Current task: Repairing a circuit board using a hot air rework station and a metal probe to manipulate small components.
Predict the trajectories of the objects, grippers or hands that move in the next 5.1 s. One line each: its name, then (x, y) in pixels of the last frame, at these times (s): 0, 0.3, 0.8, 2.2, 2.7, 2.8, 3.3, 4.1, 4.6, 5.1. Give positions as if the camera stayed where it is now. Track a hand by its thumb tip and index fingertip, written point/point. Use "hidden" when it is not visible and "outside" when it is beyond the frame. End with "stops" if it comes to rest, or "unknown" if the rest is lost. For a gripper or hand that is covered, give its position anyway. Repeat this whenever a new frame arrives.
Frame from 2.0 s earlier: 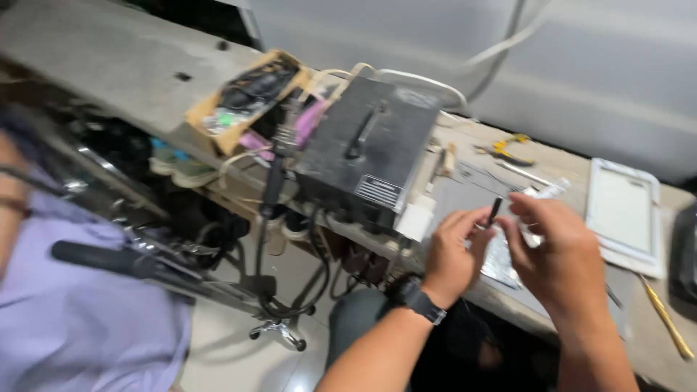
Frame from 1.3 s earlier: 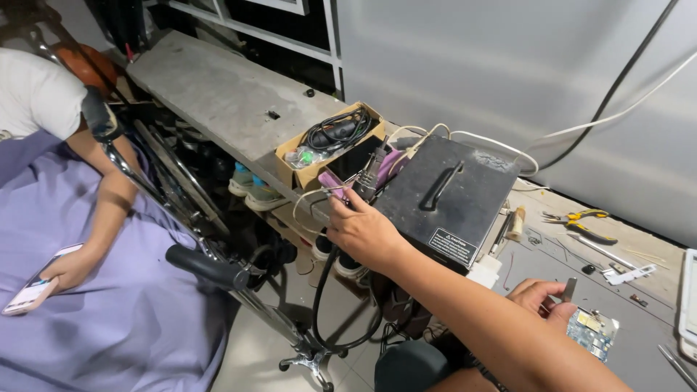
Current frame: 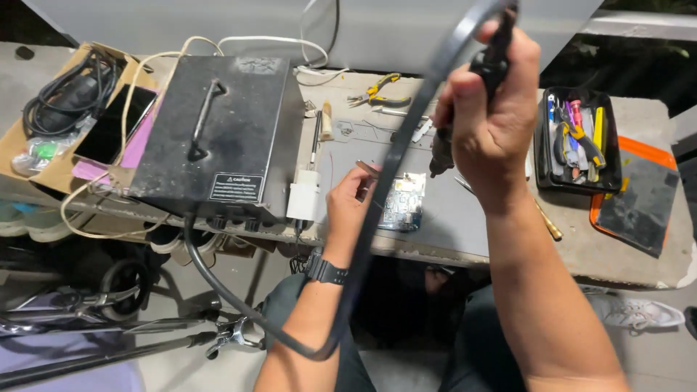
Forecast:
black hot air gun with hose: (479, 85) (488, 116) (481, 121) (473, 122) (473, 123) (473, 123) (458, 129) (456, 131) stops
metal tweezers: (368, 170) (379, 164) stops
left hand: (379, 180)/(381, 172) (390, 173)/(390, 169) (388, 173)/(384, 170) (393, 171)/(388, 169) stops
right hand: (468, 67)/(479, 38) (506, 89)/(526, 47) (504, 97)/(501, 57) (469, 101)/(485, 69) (467, 102)/(483, 70) (467, 104)/(484, 70) (469, 100)/(481, 74) (469, 101)/(478, 78) (465, 104)/(475, 78) (465, 102)/(472, 79)

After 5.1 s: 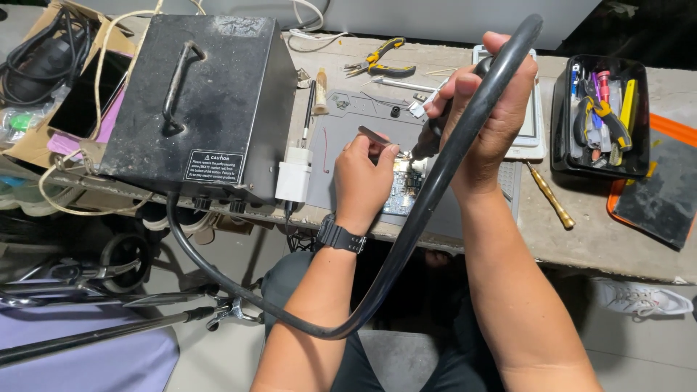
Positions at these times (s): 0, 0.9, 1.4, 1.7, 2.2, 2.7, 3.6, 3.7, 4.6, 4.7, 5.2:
black hot air gun with hose: (456, 107) (453, 107) (451, 108) (451, 108) (468, 103) (478, 96) stops
right hand: (472, 71)/(483, 44) (466, 77)/(480, 45) (463, 80)/(478, 47) (465, 79)/(479, 47) (467, 80)/(483, 45) (466, 91)/(475, 52) (469, 84)/(478, 48) stops

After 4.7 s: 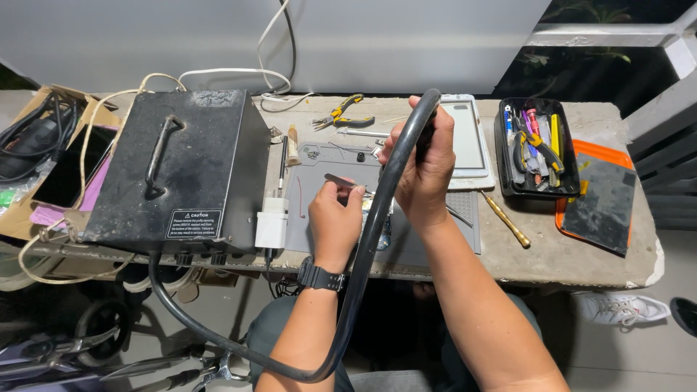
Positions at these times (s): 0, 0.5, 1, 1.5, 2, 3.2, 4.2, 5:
right hand: (406, 131)/(411, 104) (408, 128)/(414, 102) (405, 129)/(415, 102) (404, 129)/(414, 102) (406, 126)/(415, 100) (407, 125)/(418, 100) (408, 124)/(420, 99) (422, 121)/(437, 86)

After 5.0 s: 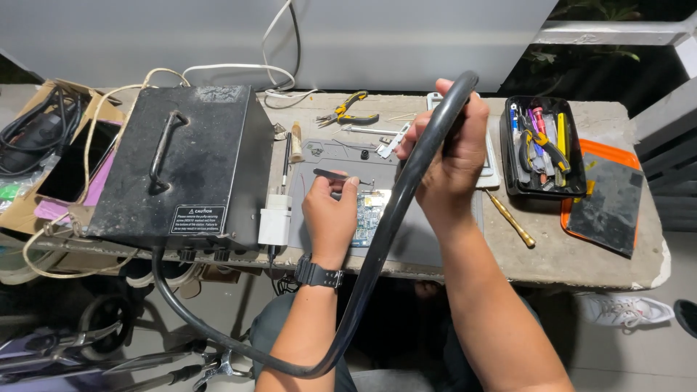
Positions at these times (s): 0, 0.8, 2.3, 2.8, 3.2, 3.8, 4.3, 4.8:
black hot air gun with hose: (438, 133) (439, 157) (417, 141) (419, 138) (422, 138) (424, 139) (426, 137) (430, 136)
metal tweezers: (335, 176) (314, 163) (344, 178) (353, 183) stops
left hand: (351, 180)/(346, 178) (330, 170)/(326, 170) (356, 186)/(354, 186) (362, 191)/(362, 187) stops
right hand: (428, 119)/(444, 84) (424, 165)/(438, 96) (410, 126)/(424, 88) (415, 141)/(424, 93) (413, 137)/(422, 91) (416, 139)/(427, 93) (417, 129)/(431, 92) (417, 125)/(437, 91)

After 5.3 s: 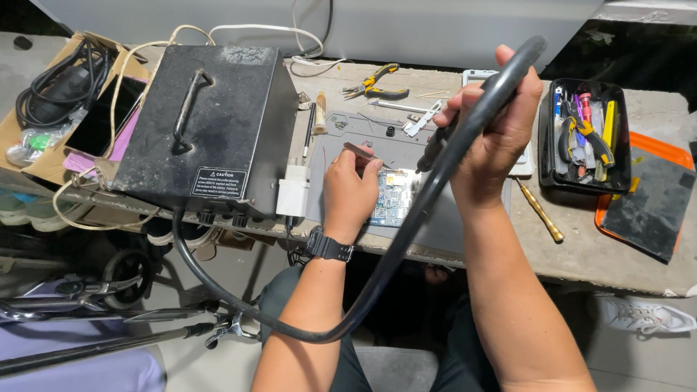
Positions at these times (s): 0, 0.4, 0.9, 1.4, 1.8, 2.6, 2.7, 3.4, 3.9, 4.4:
black hot air gun with hose: (468, 113) (465, 116) (466, 120) (468, 120) (458, 125) (455, 125) (453, 125) (455, 123) (493, 110) (504, 113)
metal tweezers: (363, 154) (358, 153) (362, 153) (363, 152) (363, 150) (364, 151) (364, 151) (364, 151) (358, 149) (341, 144)
small gold-colored component: hidden hidden hidden hidden hidden hidden hidden hidden (402, 170) (382, 155)
left hand: (376, 163)/(371, 158) (375, 161)/(358, 152) (377, 161)/(361, 154) (379, 160)/(364, 153) (380, 159)/(366, 153) (379, 159)/(367, 152) (379, 160)/(367, 153) (380, 159)/(367, 153) (375, 156)/(364, 150) (359, 147)/(343, 144)
right hand: (479, 90)/(502, 55) (469, 92)/(495, 56) (465, 99)/(492, 62) (465, 96)/(492, 61) (463, 100)/(480, 68) (454, 99)/(477, 67) (450, 99)/(475, 68) (453, 97)/(477, 66) (484, 100)/(507, 51) (474, 125)/(500, 63)

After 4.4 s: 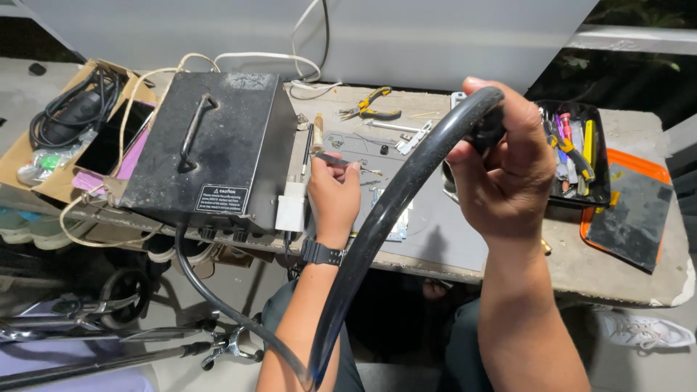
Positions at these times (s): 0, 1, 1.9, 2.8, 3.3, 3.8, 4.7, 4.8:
black hot air gun with hose: (481, 133) (470, 147) (449, 131) (469, 138) (465, 138) stops
metal tweezers: (338, 162) (337, 173) (357, 185) (361, 177) (359, 174) stops
left hand: (355, 165)/(340, 162) (358, 178)/(349, 174) (364, 195)/(368, 189) (373, 191)/(373, 185) (368, 192)/(371, 180) (358, 201)/(369, 182) (370, 189)/(364, 187) (369, 187)/(366, 181)
right hand: (455, 144)/(476, 89) (446, 148)/(457, 98) (438, 133)/(459, 83) (453, 146)/(482, 87) (448, 143)/(474, 90) stops

